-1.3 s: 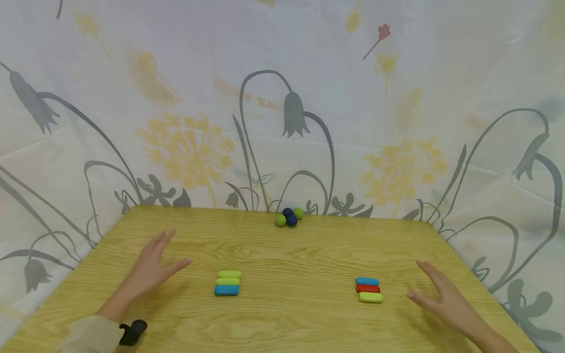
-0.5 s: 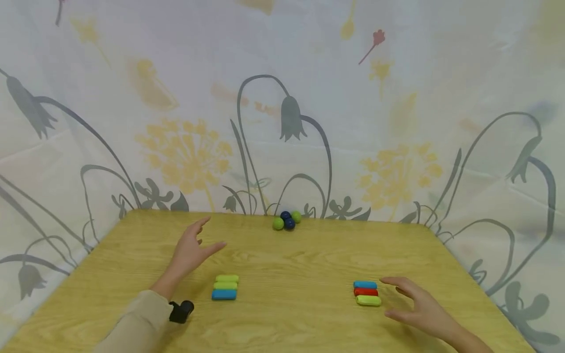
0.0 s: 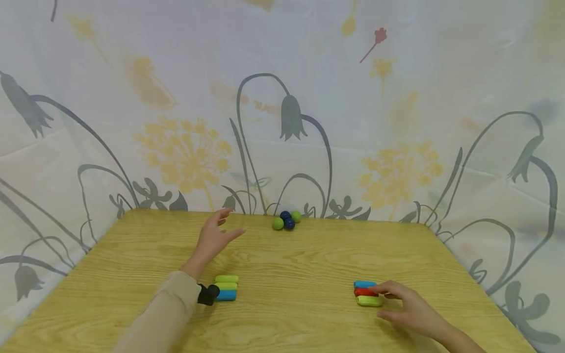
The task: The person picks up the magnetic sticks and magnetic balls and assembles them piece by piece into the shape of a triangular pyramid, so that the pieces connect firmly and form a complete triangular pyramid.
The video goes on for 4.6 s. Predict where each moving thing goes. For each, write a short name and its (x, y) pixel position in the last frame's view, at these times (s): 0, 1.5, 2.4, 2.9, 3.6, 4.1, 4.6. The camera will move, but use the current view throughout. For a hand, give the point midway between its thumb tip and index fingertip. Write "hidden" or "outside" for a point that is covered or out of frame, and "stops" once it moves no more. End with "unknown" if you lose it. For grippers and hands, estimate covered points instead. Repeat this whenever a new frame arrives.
green magnetic ball: (277, 224) (279, 224) (291, 241) (306, 261) (312, 276) stops
yellow-green magnetic stick: (369, 301) (366, 304) (354, 293) (339, 281) (324, 287) stops
left hand: (242, 219) (284, 221) (296, 240) (311, 258) (316, 275) (288, 271) (247, 275)
right hand: (374, 300) (366, 302) (352, 292) (339, 281) (325, 287) stops

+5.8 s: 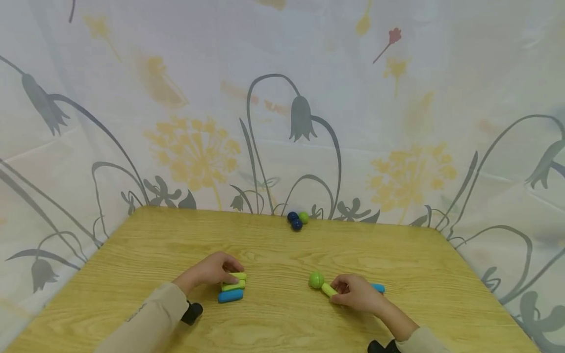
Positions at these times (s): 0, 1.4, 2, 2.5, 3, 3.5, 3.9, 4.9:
green magnetic ball: (316, 280) (311, 279) (305, 278) (300, 286) (295, 290) stops
yellow-green magnetic stick: (329, 290) (325, 289) (317, 287) (316, 287) (310, 285) (305, 283) (305, 282) (309, 285)
yellow-green magnetic stick: (233, 285) (287, 285) (292, 290) (297, 308) (299, 311) (298, 311) (300, 311) (304, 313)
left hand: (244, 275) (295, 277) (300, 283) (303, 282) (300, 293) stops
right hand: (331, 294) (327, 290) (320, 290) (315, 286) (319, 276) (314, 253) (309, 241) (300, 228)

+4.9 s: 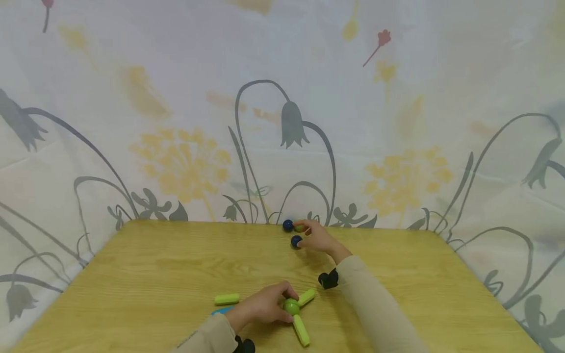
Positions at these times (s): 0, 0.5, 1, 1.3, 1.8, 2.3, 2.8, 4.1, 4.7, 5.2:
dark blue magnetic ball: (296, 241) (310, 263) (313, 293) (320, 298) (328, 307) (329, 308) (318, 297) stops
yellow-green magnetic stick: (306, 297) (306, 297) (310, 307) (312, 312) (310, 314) (310, 310) (304, 307) stops
left hand: (297, 309) (297, 308) (298, 311) (298, 313) (297, 313) (296, 315) (306, 316) stops
right hand: (296, 236) (308, 264) (313, 293) (318, 298) (325, 306) (321, 310) (313, 300) (359, 295) (369, 300) (366, 313)

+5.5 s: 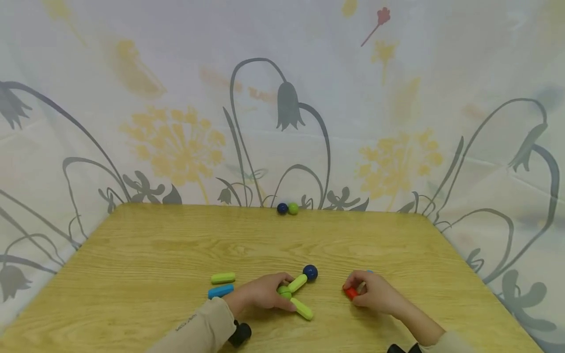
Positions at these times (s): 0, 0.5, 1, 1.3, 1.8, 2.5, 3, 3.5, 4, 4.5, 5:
green magnetic ball: (284, 293) (284, 293) (284, 293) (284, 298) (280, 313) (273, 314) stops
green magnetic ball: (293, 209) (293, 209) (293, 209) (293, 209) (293, 209) (293, 209) (293, 209) (293, 209) (293, 209) (296, 227) (308, 258)
dark blue magnetic ball: (310, 273) (310, 273) (310, 273) (303, 272) (288, 273) (281, 273) stops
yellow-green magnetic stick: (298, 283) (297, 284) (297, 283) (294, 284) (286, 289) (278, 295) stops
red magnetic stick: (351, 293) (327, 284) (322, 287) (319, 285) (304, 281) (300, 278) stops
left hand: (298, 293) (299, 293) (299, 294) (297, 290) (292, 276) stops
right hand: (349, 295) (325, 283) (319, 278) (313, 275) (305, 278) (300, 255) (296, 238) (298, 219) (296, 212) (297, 228) (308, 259)

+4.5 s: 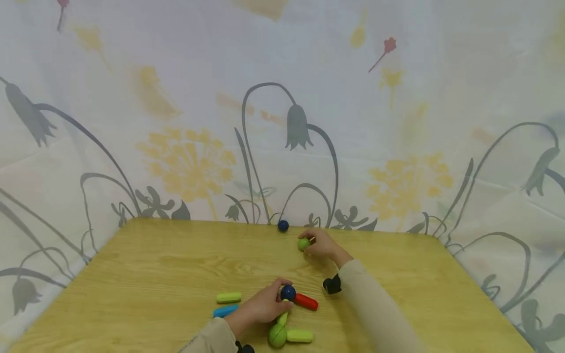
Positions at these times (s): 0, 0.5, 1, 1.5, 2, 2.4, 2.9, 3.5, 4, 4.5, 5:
green magnetic ball: (277, 337) (277, 335) (277, 335) (279, 334) (276, 334) (276, 334) (276, 330) (277, 326) stops
green magnetic ball: (304, 244) (316, 278) (324, 302) (319, 312) (322, 308) (324, 309) (324, 308) (324, 318) (320, 324) (322, 334) (322, 334)
dark blue magnetic ball: (288, 293) (287, 292) (287, 292) (286, 291) (285, 290) (286, 291) (287, 290) (292, 289) (292, 289) (299, 291) (299, 291)
yellow-green magnetic stick: (282, 317) (282, 316) (282, 315) (283, 314) (281, 314) (282, 315) (283, 306) (286, 305) (287, 304) (291, 307) (291, 307)
yellow-green magnetic stick: (300, 336) (299, 335) (300, 334) (300, 332) (299, 333) (298, 334) (296, 332) (298, 331) stops
left hand: (296, 293) (296, 292) (295, 291) (294, 289) (292, 288) (293, 289) (291, 325) stops
right hand: (304, 245) (315, 278) (324, 302) (319, 310) (319, 304) (320, 306) (318, 306) (319, 312) (317, 318) (347, 312) (369, 302)

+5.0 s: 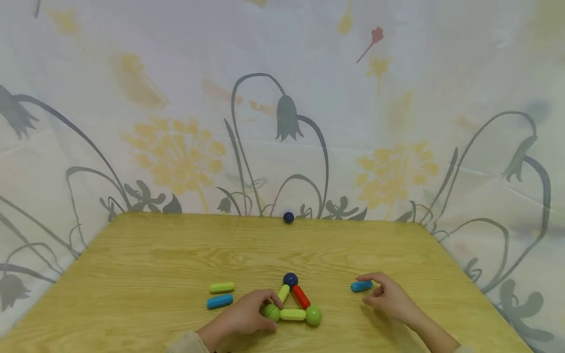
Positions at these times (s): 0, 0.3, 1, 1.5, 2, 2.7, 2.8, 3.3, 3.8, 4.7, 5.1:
yellow-green magnetic stick: (222, 287) (222, 287) (222, 287) (222, 287) (222, 287) (222, 287) (222, 287) (222, 287) (223, 287) (263, 287) (277, 298)
light blue magnetic stick: (362, 286) (358, 296) (333, 299) (319, 296) (306, 298) stops
left hand: (283, 316) (284, 316) (283, 316) (284, 316) (284, 316) (261, 294) (257, 289) (238, 285) (233, 281) (274, 276) (287, 291)
right hand: (359, 288) (358, 295) (333, 300) (320, 297) (307, 301) (305, 306) stops

